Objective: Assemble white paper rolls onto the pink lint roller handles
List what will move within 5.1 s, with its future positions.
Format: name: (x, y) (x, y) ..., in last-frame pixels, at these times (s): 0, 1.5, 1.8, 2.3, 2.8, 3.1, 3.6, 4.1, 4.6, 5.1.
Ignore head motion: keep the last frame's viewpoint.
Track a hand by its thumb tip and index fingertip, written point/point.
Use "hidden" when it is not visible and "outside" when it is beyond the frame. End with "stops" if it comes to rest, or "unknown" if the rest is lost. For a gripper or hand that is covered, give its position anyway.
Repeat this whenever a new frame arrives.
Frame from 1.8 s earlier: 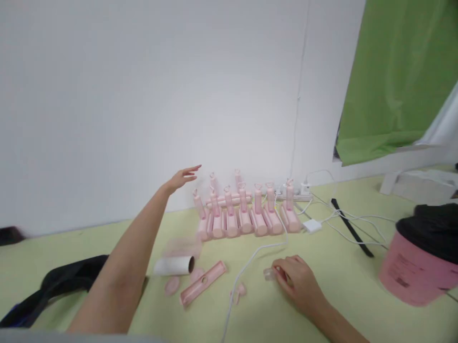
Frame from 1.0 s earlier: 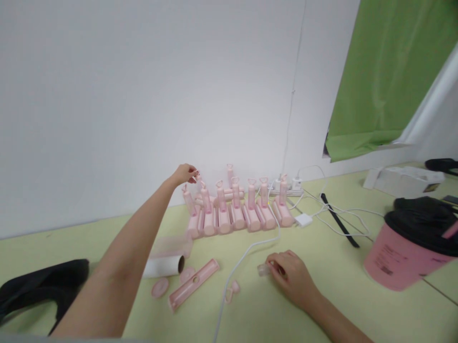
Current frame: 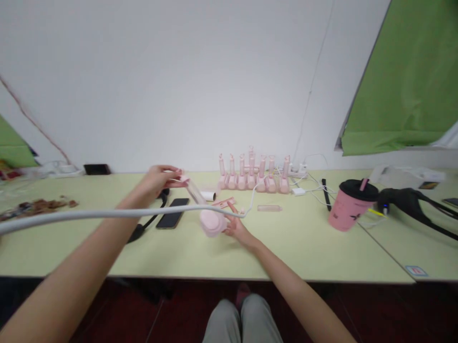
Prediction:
pink lint roller head with white roll: (213, 222) (247, 207) (249, 217) (252, 218) (249, 211) (259, 208) (260, 218) (261, 212) stops
translucent pink roller cover: (213, 226) (277, 208) (276, 211) (285, 211) (305, 213) (310, 208) stops
pink lint roller handle with loop: (193, 191) (227, 205) (234, 217) (237, 219) (231, 219) (228, 218) (235, 238) hidden hidden hidden
left hand: (182, 175)/(182, 173) (245, 203)/(241, 204) (249, 212)/(244, 212) (251, 213)/(243, 216) (247, 205)/(240, 210) (256, 207)/(251, 200) (254, 201)/(255, 205) (254, 197)/(257, 198) stops
right hand: (223, 235)/(228, 203) (272, 200)/(269, 198) (271, 203)/(269, 203) (284, 197)/(288, 194) (283, 198)/(281, 196) (256, 204)/(257, 197) (254, 210)/(254, 206) (256, 205)/(258, 200) (257, 203)/(257, 197) (259, 203)/(255, 202)

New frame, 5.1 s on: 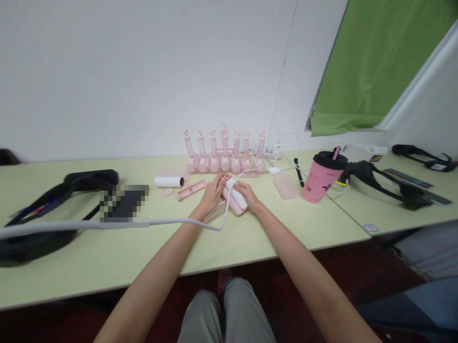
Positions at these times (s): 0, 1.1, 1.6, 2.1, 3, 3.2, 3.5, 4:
pink lint roller head with white roll: (235, 196) (237, 193) (237, 191) (236, 192) (235, 188) (232, 185) (231, 183) (234, 180)
pink lint roller handle with loop: hidden (214, 210) (213, 205) (196, 207) (189, 204) stops
left hand: (226, 178)/(230, 179) (235, 184)/(234, 177) (235, 191)/(228, 180) (236, 199)/(228, 200) (232, 189)/(232, 188) (236, 191)/(233, 192) (232, 187)/(230, 192) (233, 186)/(232, 190)

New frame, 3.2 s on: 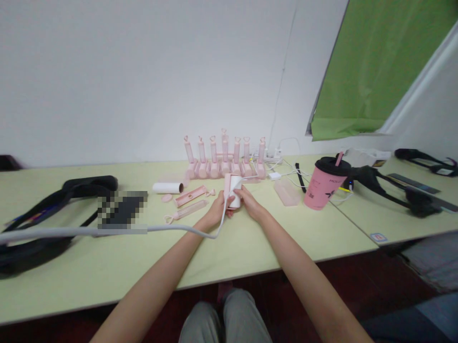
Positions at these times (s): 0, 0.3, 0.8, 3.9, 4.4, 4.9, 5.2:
pink lint roller head with white roll: (233, 191) (232, 190) (235, 187) (237, 186) (229, 185) (233, 182) (239, 184)
left hand: (237, 198)/(234, 199) (232, 195)/(231, 199) (234, 193)/(233, 197) (233, 192)/(233, 198) (225, 192)/(225, 196) (228, 189)/(228, 192) (222, 187)/(226, 192)
right hand: (234, 189)/(234, 186) (233, 191)/(234, 185) (236, 185)/(237, 185) (236, 187)/(235, 192) (228, 192)/(228, 189) stops

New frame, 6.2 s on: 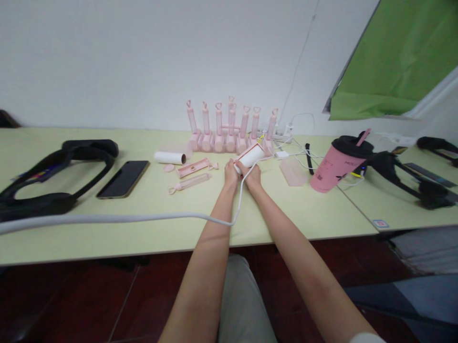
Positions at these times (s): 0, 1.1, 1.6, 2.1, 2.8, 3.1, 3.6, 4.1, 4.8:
pink lint roller head with white roll: (249, 158) (258, 155) (253, 157) (253, 157) (250, 159) (251, 158) (252, 154) (254, 155) (255, 157)
left hand: (232, 156)/(238, 162) (244, 162)/(246, 161) (239, 163)/(237, 156) (245, 164)/(240, 157) (243, 166)/(236, 161) (242, 165)/(243, 170) (247, 167)/(246, 165) (246, 170)/(244, 163) (245, 175)/(243, 167)
right hand: (238, 162)/(241, 164) (248, 155)/(245, 161) (244, 157)/(242, 161) (244, 158)/(242, 163) (242, 162)/(244, 168) (241, 163)/(244, 166) (241, 166)/(247, 167) (242, 168)/(246, 168) (242, 173)/(245, 169)

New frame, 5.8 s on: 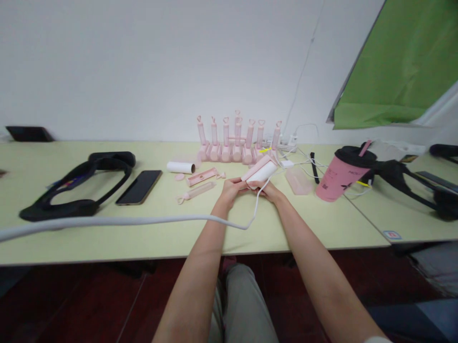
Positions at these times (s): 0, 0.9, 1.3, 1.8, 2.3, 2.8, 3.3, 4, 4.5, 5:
pink lint roller head with white roll: (260, 171) (261, 166) (261, 169) (258, 166) (258, 167) (258, 171) (258, 173) (253, 172) (247, 180) (248, 180)
left hand: (251, 183)/(251, 180) (251, 181)/(249, 173) (253, 182)/(251, 174) (249, 179)/(245, 171) (248, 178)/(246, 165) (250, 182)/(250, 177) (247, 184)/(245, 175) (244, 172)/(238, 162) (239, 164)/(242, 163) (245, 163)/(242, 170)
right hand: (249, 183)/(253, 185) (247, 179)/(250, 175) (250, 183)/(250, 179) (247, 175)/(245, 176) (249, 172)/(250, 170) (249, 180)/(251, 172) (250, 183)/(252, 171) (247, 187)/(244, 177) (243, 173)/(244, 166) (244, 170)/(244, 166)

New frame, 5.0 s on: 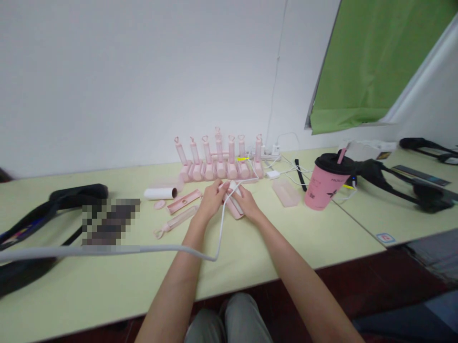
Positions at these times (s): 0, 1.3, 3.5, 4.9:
pink lint roller head with white roll: (234, 201) (228, 195) stops
left hand: (228, 184)/(226, 191) (231, 197)/(232, 188) (221, 197)/(221, 205) (220, 196)/(221, 206)
right hand: (228, 191)/(228, 185) (231, 195)/(230, 189) (226, 208)/(229, 188) (225, 211)/(226, 186)

